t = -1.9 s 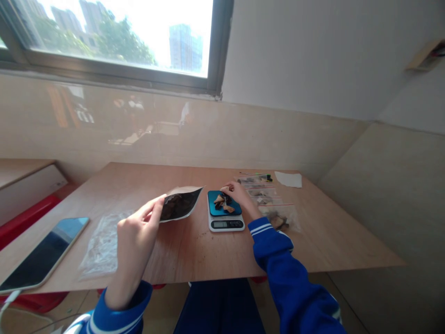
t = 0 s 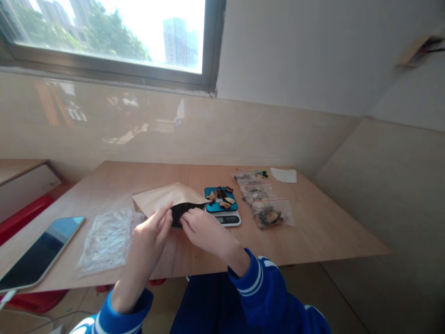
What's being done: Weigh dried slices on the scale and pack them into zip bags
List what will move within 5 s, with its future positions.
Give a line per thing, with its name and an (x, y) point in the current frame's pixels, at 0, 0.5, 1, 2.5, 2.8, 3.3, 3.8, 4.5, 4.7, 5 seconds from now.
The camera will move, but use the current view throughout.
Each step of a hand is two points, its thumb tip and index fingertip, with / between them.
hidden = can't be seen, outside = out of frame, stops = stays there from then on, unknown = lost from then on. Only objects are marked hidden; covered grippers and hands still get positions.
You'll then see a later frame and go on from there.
brown paper pouch with red label: (169, 201) (176, 209) (171, 206) (170, 189) (169, 188) (165, 181) stops
round brown dried slice: hidden hidden hidden (214, 208) (214, 208) (214, 208) (214, 208) (215, 207) (230, 220) (255, 242)
left hand: (172, 216)/(174, 203) (179, 231)/(181, 216) (170, 217)/(173, 206) (143, 178)/(152, 180) (145, 180)/(152, 181) (148, 175)/(147, 172) (155, 184)/(146, 174) (122, 243)/(126, 235) (122, 243)/(127, 235) (133, 239)/(135, 230)

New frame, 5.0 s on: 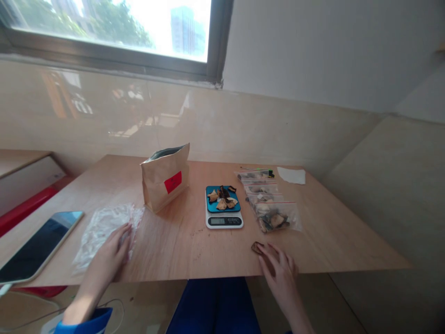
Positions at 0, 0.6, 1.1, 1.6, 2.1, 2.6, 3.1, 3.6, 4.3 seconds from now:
clear zip bag with red seal: hidden (117, 233) (121, 230) (190, 231) (185, 223) (193, 218) (198, 218) (200, 215) (196, 213)
bunch of dried slices: (222, 198) (222, 198) (222, 198) (222, 198) (222, 198) (220, 196) (220, 196) (201, 208) (220, 196)
left hand: (129, 237)/(132, 228) (126, 231)/(127, 232) (126, 230)/(128, 226) (176, 247)/(183, 242) (176, 228)/(176, 224) (188, 220)/(186, 218) (194, 216)/(191, 215) (192, 210)/(189, 206) (185, 210)/(184, 212)
right hand: (262, 258)/(258, 247) (232, 266)/(221, 258) (205, 280)/(191, 275) (197, 238)/(203, 240) (228, 198)/(229, 190) (220, 203)/(218, 195) (228, 194)/(224, 190) (201, 194)/(197, 186) (217, 200)/(213, 190)

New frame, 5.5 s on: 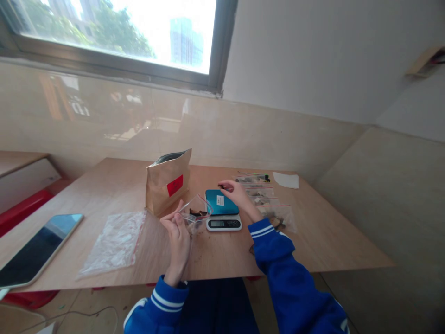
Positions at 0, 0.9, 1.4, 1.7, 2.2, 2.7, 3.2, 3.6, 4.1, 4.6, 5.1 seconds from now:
clear zip bag with red seal: hidden (227, 234) (229, 255) (227, 257) (234, 265) (231, 277) (226, 269) (227, 265) (223, 271) (219, 272) (219, 275)
bunch of dried slices: hidden (230, 247) (231, 273) (230, 274) (238, 283) (235, 295) (229, 287) (230, 277) (226, 284) (222, 286) (223, 292)
right hand: (221, 191)/(216, 186) (254, 210)/(253, 214) (261, 225)/(258, 226) (263, 233)/(256, 233) (272, 239)/(266, 238) (273, 248)/(269, 251) (258, 248)/(252, 250) (259, 249)/(254, 249) (246, 252)/(240, 239) (240, 253)/(236, 252) (245, 260)/(239, 261)

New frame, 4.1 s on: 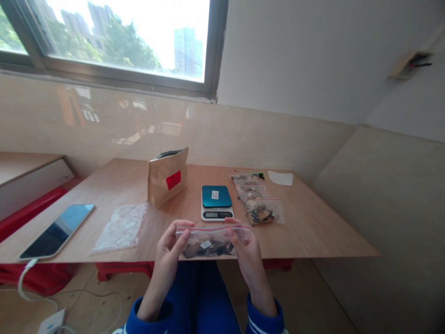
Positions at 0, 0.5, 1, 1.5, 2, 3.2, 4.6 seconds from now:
clear zip bag with red seal: (209, 243) (206, 244) (205, 245) (206, 248) (209, 247) (206, 247) (210, 255)
bunch of dried slices: (208, 248) (205, 250) (205, 252) (207, 255) (210, 254) (208, 253) (211, 261)
left hand: (187, 230)/(188, 226) (191, 232)/(188, 233) (190, 233)/(187, 235) (192, 234)/(189, 239) (192, 237)/(192, 236) (189, 234)/(187, 237) (201, 245)/(201, 243)
right hand: (228, 229)/(226, 221) (224, 230)/(222, 231) (227, 235)/(223, 236) (230, 235)/(227, 242) (231, 234)/(228, 238) (232, 234)/(230, 238) (221, 243)/(220, 235)

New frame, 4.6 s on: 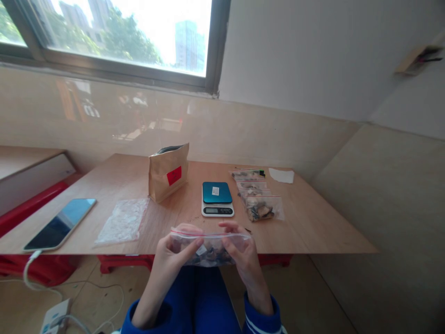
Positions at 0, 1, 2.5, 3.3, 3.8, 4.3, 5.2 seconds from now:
brown paper pouch with red label: (168, 173) (168, 173) (175, 171) (181, 178) (174, 191) (169, 186) (175, 180)
clear zip bag with red seal: (210, 249) (208, 241) (273, 214) stops
round brown dried slice: (248, 231) (248, 231) (244, 231) (214, 185) stops
bunch of dried slices: (211, 255) (207, 247) (273, 218) stops
left hand: (201, 239)/(201, 237) (204, 236)/(204, 235) (169, 154)/(171, 150) (168, 180)/(171, 174) (182, 208)/(185, 197) (172, 192)/(177, 184) (172, 168)/(177, 164)
right hand: (221, 237)/(220, 230) (207, 229)/(208, 227) (246, 234)/(240, 230) (187, 198)/(177, 197) (165, 197)/(161, 191) unknown

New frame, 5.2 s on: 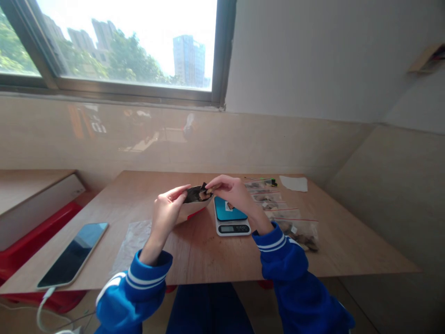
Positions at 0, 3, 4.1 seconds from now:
brown paper pouch with red label: (191, 204) (199, 209) (180, 198)
handful of dried slices: (205, 193) (232, 206) (228, 204)
left hand: (187, 191)/(191, 186) (184, 209)/(185, 200) (168, 180)/(168, 179)
right hand: (212, 190)/(207, 187) (185, 215)/(182, 215) (232, 210)/(224, 205)

